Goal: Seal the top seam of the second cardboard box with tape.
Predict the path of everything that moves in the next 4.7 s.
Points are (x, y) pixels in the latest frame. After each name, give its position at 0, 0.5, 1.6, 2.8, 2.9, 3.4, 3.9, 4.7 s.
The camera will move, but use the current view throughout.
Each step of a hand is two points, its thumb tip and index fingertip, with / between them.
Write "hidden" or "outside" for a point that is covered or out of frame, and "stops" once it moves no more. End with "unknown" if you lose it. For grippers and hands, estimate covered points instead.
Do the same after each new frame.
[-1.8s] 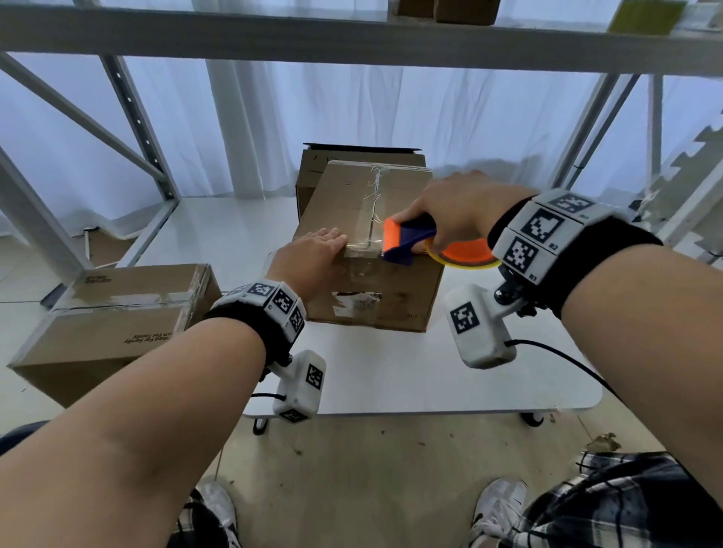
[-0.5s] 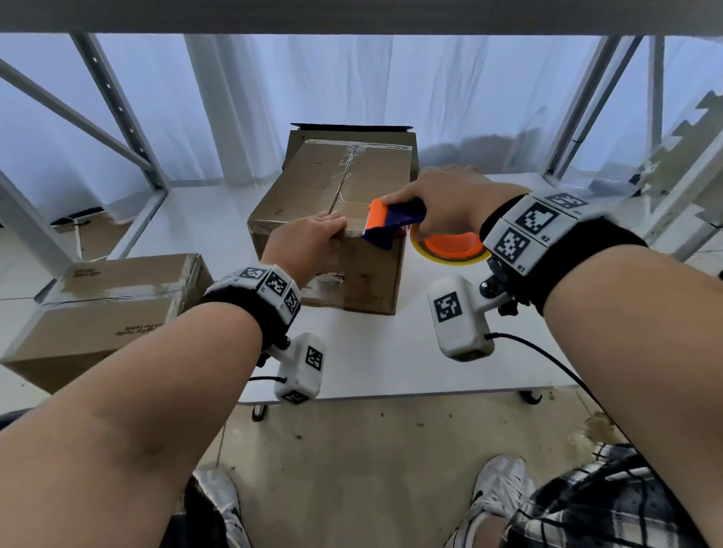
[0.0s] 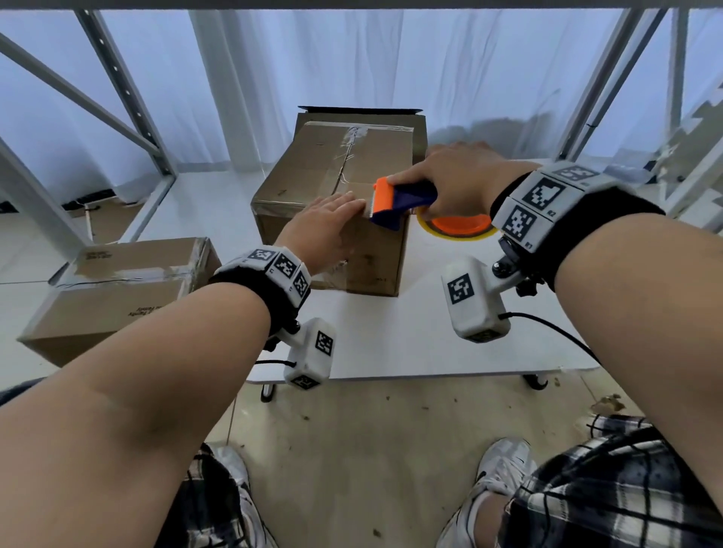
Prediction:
orange and blue tape dispenser: (429, 210) (470, 220) (457, 208) (491, 234) (490, 232) (490, 247) (469, 261) (457, 252)
left hand: (354, 244)/(361, 197) (361, 240)/(363, 188) (393, 248)/(397, 190) (405, 237)/(414, 192) (408, 240)/(415, 193) (406, 230)/(413, 194) (402, 227)/(417, 193) (404, 226)/(421, 192)
right hand: (416, 209)/(382, 173) (455, 220)/(427, 178) (457, 205)/(422, 178) (483, 244)/(466, 191) (485, 244)/(469, 192) (491, 241)/(459, 214) (465, 249)/(430, 232) (469, 251)/(438, 233)

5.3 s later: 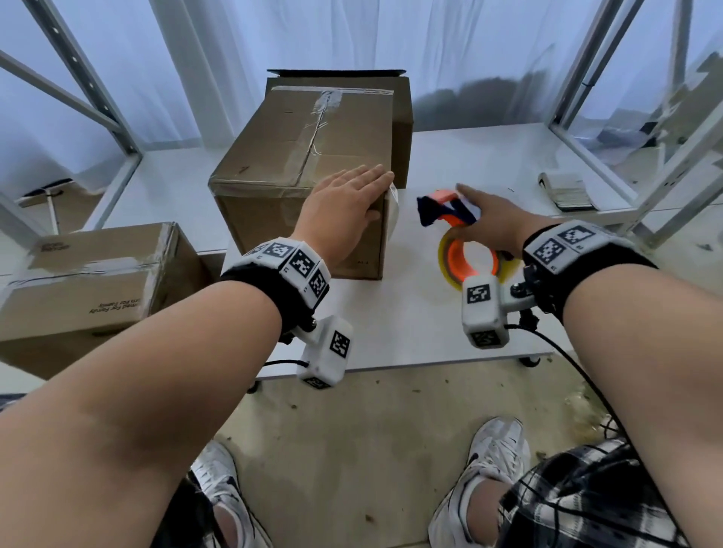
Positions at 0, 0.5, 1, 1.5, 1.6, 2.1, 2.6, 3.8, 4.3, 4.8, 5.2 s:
orange and blue tape dispenser: (463, 240) (455, 250) (455, 271) stops
taped cardboard box with torn label: (305, 176) (315, 177) (315, 174) (319, 173) (317, 173) (317, 181) (321, 184) (324, 177) (323, 176) stops
left hand: (375, 203)/(390, 163) (390, 198)/(403, 158) (385, 200)/(397, 151) (379, 203)/(395, 159) (377, 203)/(393, 159) (258, 178)/(268, 171) (266, 177)/(264, 173) (259, 206)/(259, 179) (243, 207)/(243, 181) (286, 173)/(282, 172) (298, 193)/(297, 161)
right hand: (451, 231)/(454, 190) (454, 232)/(459, 246) (395, 211)/(431, 175) (457, 191)/(465, 187) (451, 190)/(458, 185) (447, 196)/(450, 173) (448, 205)/(456, 202) (275, 202)/(269, 173) (269, 198)/(264, 166) (297, 183)/(311, 181) (317, 186)/(319, 154)

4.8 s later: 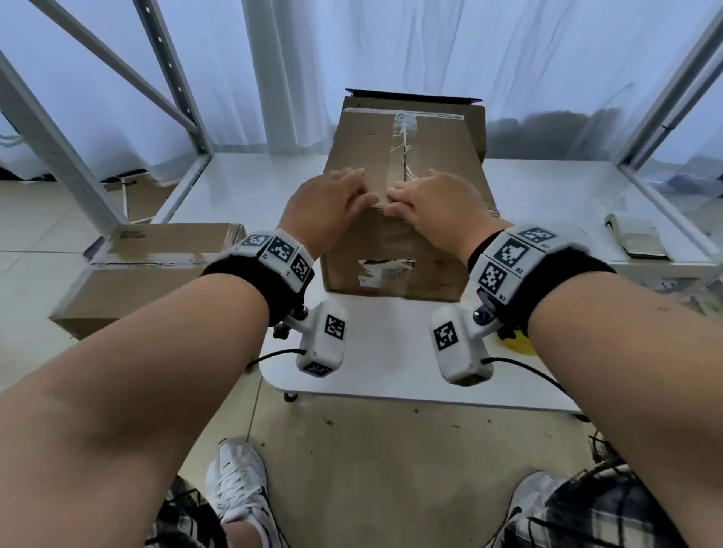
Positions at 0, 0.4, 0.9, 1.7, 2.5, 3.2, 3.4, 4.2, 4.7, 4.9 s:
left hand: (373, 194)/(365, 191) (382, 215)/(381, 182) (431, 206)/(432, 185) (461, 225)/(465, 185) (494, 213)/(499, 179) (492, 218)/(498, 186) (493, 222)/(507, 187) (458, 248)/(471, 188) stops
right hand: (383, 205)/(392, 203) (404, 210)/(407, 178) (499, 175)/(495, 165) (518, 184)/(517, 218) (516, 235)/(518, 235) (492, 248)/(484, 259) (496, 274)/(494, 255) (487, 234)/(495, 207) (471, 236)/(484, 205) (460, 234)/(480, 205)

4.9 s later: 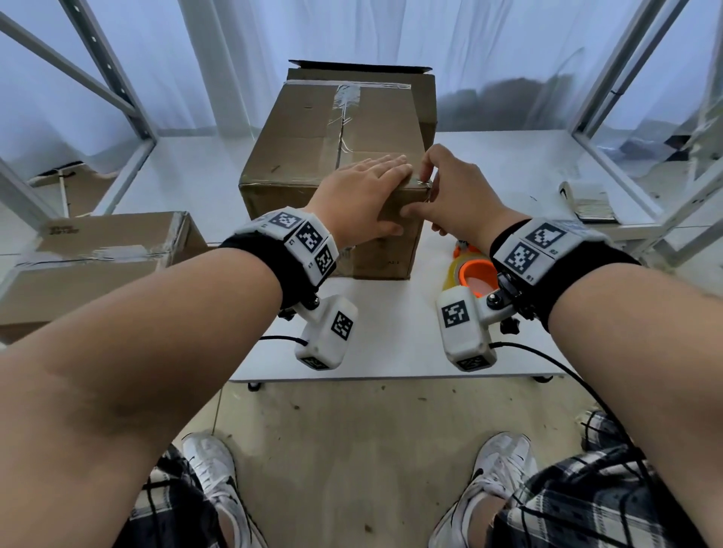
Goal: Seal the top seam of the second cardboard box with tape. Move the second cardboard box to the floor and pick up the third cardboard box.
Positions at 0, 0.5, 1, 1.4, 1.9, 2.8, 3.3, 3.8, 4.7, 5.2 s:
taped cardboard box with torn label: (334, 169) (332, 171) (330, 170) (340, 183) (319, 183) (324, 188) (262, 170) (139, 121) (179, 172) (144, 164)
left hand: (404, 225)/(409, 160) (410, 224)/(407, 164) (416, 198)/(402, 173) (326, 194)/(299, 152) (332, 229)/(332, 222) (221, 155)/(204, 155) (135, 139)/(85, 153) (56, 131)/outside (170, 161)/(146, 151) (286, 120)/(269, 111)
right hand: (401, 207)/(419, 175) (415, 204)/(419, 186) (409, 180)/(421, 186) (415, 175)/(418, 186) (367, 173)/(393, 181) (423, 156)/(419, 162) (291, 151)/(335, 157) (194, 131)/(209, 115) (218, 163)/(220, 142) (345, 123)/(356, 112)

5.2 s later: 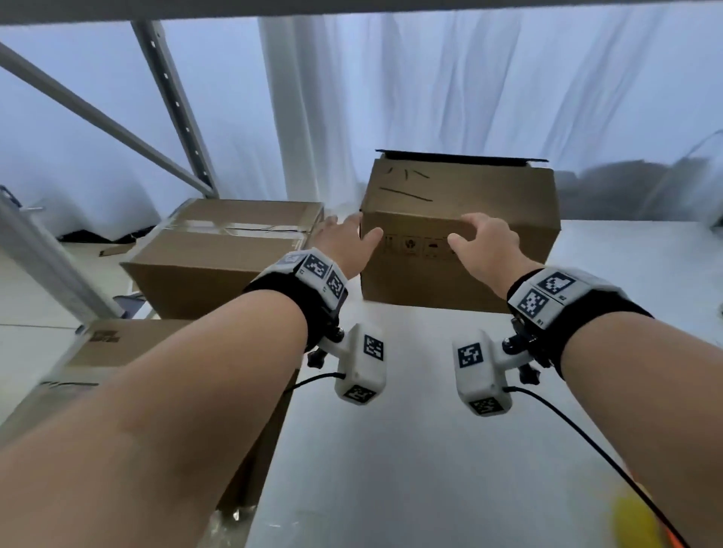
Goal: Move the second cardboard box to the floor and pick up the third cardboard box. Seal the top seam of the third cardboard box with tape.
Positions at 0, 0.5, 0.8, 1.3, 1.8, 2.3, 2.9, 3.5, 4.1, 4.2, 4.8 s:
orange and blue tape dispenser: (642, 520) (642, 520) (642, 520) (642, 520) (642, 520) (642, 520) (626, 447) (666, 394) (609, 222) (593, 182) (492, 189)
cardboard box with black marker strokes: (454, 229) (456, 231) (455, 233) (462, 210) (435, 302) (461, 295) (430, 293) (478, 322) (472, 347) (471, 346) (470, 330)
left hand: (379, 229)/(357, 214) (389, 205)/(358, 214) (383, 209)/(367, 218) (335, 171)/(310, 196) (292, 264)/(261, 243) (555, 328)/(515, 255) (666, 448)/(654, 363) (645, 342)/(583, 227) (445, 370)/(448, 284) (443, 374)/(456, 292) (398, 233)/(342, 159)
right hand: (455, 236)/(466, 219) (535, 217)/(559, 231) (537, 225)/(550, 237) (618, 195)/(625, 211) (557, 282)/(609, 211) (616, 284)/(582, 271) outside outside outside outside (538, 160)/(551, 101)

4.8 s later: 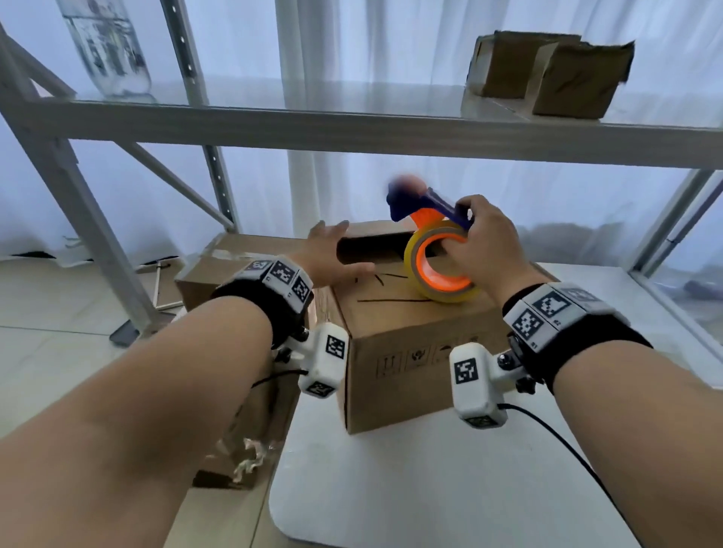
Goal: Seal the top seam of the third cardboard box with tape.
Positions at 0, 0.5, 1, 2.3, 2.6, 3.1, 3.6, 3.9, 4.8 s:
orange and blue tape dispenser: (437, 243) (444, 227) (461, 261) (464, 264) (466, 261) (461, 258) (474, 269) (455, 280) (442, 282)
cardboard box with black marker strokes: (418, 328) (455, 348) (476, 375) stops
left hand: (376, 269)/(345, 224) (414, 299)/(402, 266) (415, 313)/(406, 285) (405, 238)/(404, 248) (411, 225)/(409, 233) (384, 234)/(382, 237) (342, 244)/(338, 256) (344, 279)/(329, 298) (333, 293)/(325, 315)
right hand: (445, 237)/(452, 208) (439, 224)/(447, 185) (456, 272)/(461, 226) (475, 288)/(464, 222) (433, 281)/(439, 189) (421, 274)/(404, 178) (438, 290)/(413, 214) (428, 302)/(399, 237) (414, 301)/(385, 248)

